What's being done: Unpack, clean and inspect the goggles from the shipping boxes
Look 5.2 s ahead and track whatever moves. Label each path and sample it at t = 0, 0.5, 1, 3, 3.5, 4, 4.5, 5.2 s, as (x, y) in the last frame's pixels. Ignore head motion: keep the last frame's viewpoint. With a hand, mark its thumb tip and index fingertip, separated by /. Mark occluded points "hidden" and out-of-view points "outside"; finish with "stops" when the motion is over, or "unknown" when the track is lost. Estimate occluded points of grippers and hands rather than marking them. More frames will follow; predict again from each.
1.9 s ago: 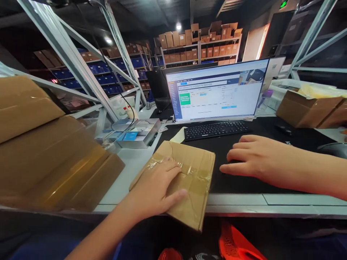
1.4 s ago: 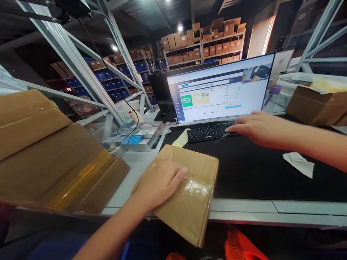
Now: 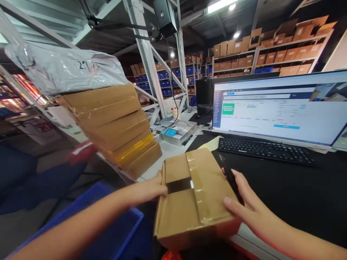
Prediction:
small cardboard shipping box: (195, 197) (168, 171) (173, 170) (181, 149) (181, 149) (165, 158) (176, 167) (177, 174)
black utility knife: (230, 176) (231, 180) (201, 167) (295, 150) hidden hidden hidden hidden
silver goggles box sleeve: hidden hidden hidden hidden hidden hidden (169, 165) (167, 178)
left hand: (168, 189)/(175, 174) (175, 140)/(182, 147) (173, 163)/(170, 159) unknown
right hand: (224, 198)/(221, 170) (233, 181)/(224, 183) (208, 164)/(203, 162) (298, 157)/(299, 152) (286, 148)/(282, 142) (158, 165)/(169, 163) (193, 174)/(196, 179) (175, 189)/(163, 160)

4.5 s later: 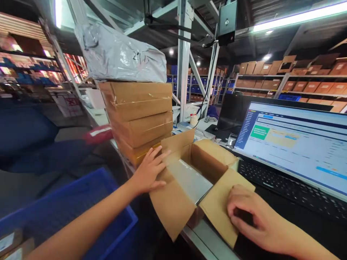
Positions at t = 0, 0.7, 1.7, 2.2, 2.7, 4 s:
small cardboard shipping box: (194, 184) (199, 197) (195, 189) (190, 183) (190, 166) (203, 146)
silver goggles box sleeve: (189, 181) (184, 197) (183, 187) (188, 158) (282, 161) (312, 235)
light blue sticky note: hidden hidden hidden (185, 173) (276, 147) (296, 215)
left hand: (169, 185)/(168, 167) (173, 209)/(166, 194) (180, 229)/(182, 212) (197, 209)/(185, 205) (207, 174)/(193, 182) (261, 230)/(253, 191)
right hand: (230, 210)/(234, 219) (197, 218)/(184, 173) (195, 208)/(183, 172) (201, 175)/(197, 140) (302, 156)/(286, 159) (307, 226)/(302, 226)

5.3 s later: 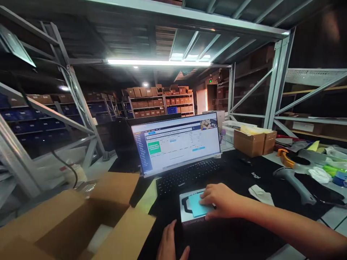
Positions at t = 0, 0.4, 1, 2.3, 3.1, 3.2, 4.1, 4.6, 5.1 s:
silver goggles box sleeve: (201, 213) (201, 213) (201, 213) (205, 210) (214, 208) (214, 207) (216, 208) (209, 213) (193, 231)
light blue sticky note: (198, 205) (197, 203) (199, 146) hidden hidden hidden hidden hidden hidden
left hand: (180, 246)/(174, 222) (180, 245)/(176, 221) (185, 259)/(177, 225) (193, 216)/(186, 203) (201, 211)/(196, 211) (203, 210)/(197, 210) (201, 210)/(202, 211) (191, 219)/(194, 219) (169, 241)/(177, 242)
right hand: (207, 224)/(208, 210) (204, 209)/(208, 207) (197, 148)/(198, 150) (236, 205)/(224, 194) (232, 188)/(237, 192) (233, 186)/(238, 190) (234, 187)/(240, 192) (237, 184)/(242, 190) (241, 185)/(246, 189)

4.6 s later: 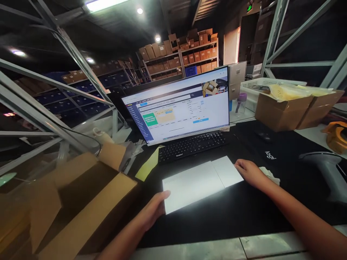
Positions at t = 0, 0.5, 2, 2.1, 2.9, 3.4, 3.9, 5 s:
silver goggles box sleeve: (192, 186) (173, 199) (163, 177) (163, 175) (160, 171) stops
silver inner box tray: (228, 172) (224, 173) (223, 183) (226, 193) (231, 216) (220, 236) (192, 255) (178, 233)
white paper strip: hidden hidden (184, 176) (184, 176) (184, 176) (184, 176) (195, 198) (198, 198)
left hand: (167, 192)/(176, 189) (142, 207)/(155, 204) (152, 179)/(151, 157) (154, 182)/(156, 163) (216, 238)/(207, 192) (191, 258)/(196, 256) outside outside
right hand: (232, 165)/(237, 171) (237, 166)/(243, 171) (246, 192)/(233, 180) (249, 206)/(231, 205) outside (223, 190)/(218, 186) (206, 204)/(195, 193) (220, 208)/(206, 194)

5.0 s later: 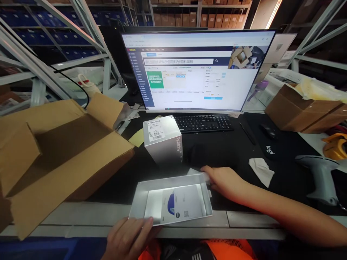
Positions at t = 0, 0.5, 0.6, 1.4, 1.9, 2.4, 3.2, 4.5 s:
silver goggles box sleeve: (164, 142) (164, 142) (164, 142) (164, 142) (164, 142) (157, 139) (136, 132) (136, 132)
silver inner box tray: (172, 200) (159, 193) (159, 192) (177, 180) (177, 174) (179, 179) (178, 161) (196, 152)
black zippered goggles case: (213, 155) (213, 155) (213, 155) (213, 155) (213, 155) (214, 154) (216, 153) (183, 118)
left hand: (149, 223)/(149, 224) (139, 211)/(140, 212) (142, 209)/(140, 211) (160, 196)/(160, 194) (166, 191)/(164, 192) (164, 194)/(165, 190) (162, 171)/(158, 169) (202, 129)/(188, 113)
right hand: (214, 186)/(203, 172) (218, 181)/(210, 172) (218, 179)/(214, 176) (203, 174)/(204, 180) (217, 153)/(213, 141) (166, 150)/(157, 109) (217, 162)/(206, 134) (195, 150)/(194, 123)

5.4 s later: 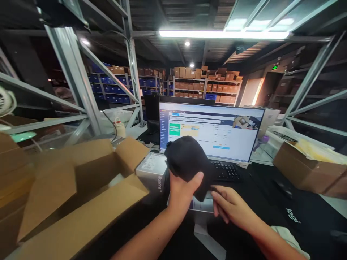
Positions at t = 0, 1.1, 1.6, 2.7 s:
black zippered goggles case: (190, 165) (209, 172) (187, 229) (195, 243)
gray cloth goggles pouch: hidden (218, 166) (204, 208) (217, 206)
left hand: (200, 171)/(185, 156) (216, 181)/(199, 160) outside/(211, 234) (198, 256)/(197, 244)
right hand: (209, 190)/(211, 201) (238, 185)/(228, 179) (210, 236)/(210, 192) (218, 216)/(213, 188)

